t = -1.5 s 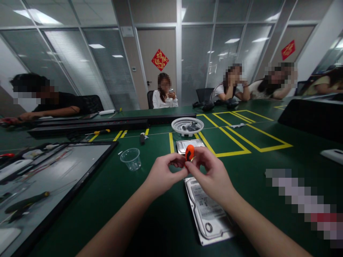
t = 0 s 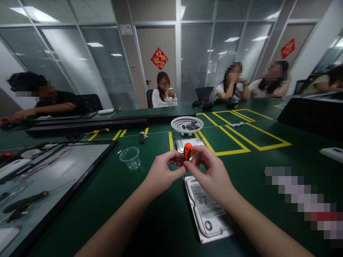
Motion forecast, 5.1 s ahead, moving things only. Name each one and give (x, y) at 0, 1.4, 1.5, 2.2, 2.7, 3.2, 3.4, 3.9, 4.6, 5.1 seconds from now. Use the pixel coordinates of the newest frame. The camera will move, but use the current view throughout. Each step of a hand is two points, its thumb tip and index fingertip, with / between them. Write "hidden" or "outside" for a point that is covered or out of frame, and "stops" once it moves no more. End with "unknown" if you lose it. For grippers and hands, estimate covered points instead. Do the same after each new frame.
left hand: (188, 167)/(188, 162) (188, 166)/(189, 163) (188, 166)/(189, 163) (179, 159)/(181, 159) (165, 156)/(166, 160) (165, 157)/(166, 160) stops

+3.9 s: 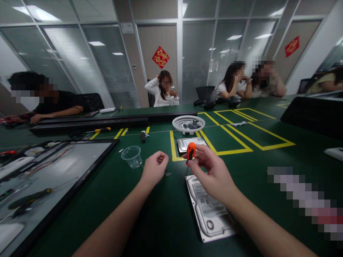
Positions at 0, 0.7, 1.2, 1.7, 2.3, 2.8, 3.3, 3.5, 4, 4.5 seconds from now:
right hand: (189, 163)/(188, 149) (188, 162)/(189, 151) (187, 161)/(189, 154) (187, 162)/(187, 154) (186, 163)/(187, 155) (186, 162)/(189, 157) (186, 163)/(188, 159) (186, 162)/(187, 153) (185, 163)/(192, 157) (186, 161)/(190, 156)

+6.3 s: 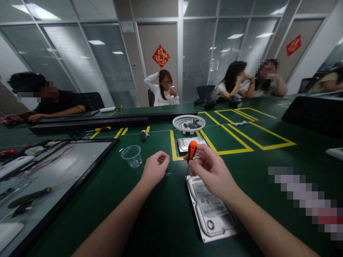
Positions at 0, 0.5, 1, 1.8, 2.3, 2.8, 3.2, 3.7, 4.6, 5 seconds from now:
right hand: (188, 160)/(188, 151) (187, 160)/(190, 152) (187, 161)/(191, 153) (188, 160)/(187, 154) (189, 161)/(187, 154) (188, 160)/(191, 151) (188, 161)/(190, 155) (187, 162)/(191, 158) (189, 161)/(187, 154) (187, 162)/(188, 154)

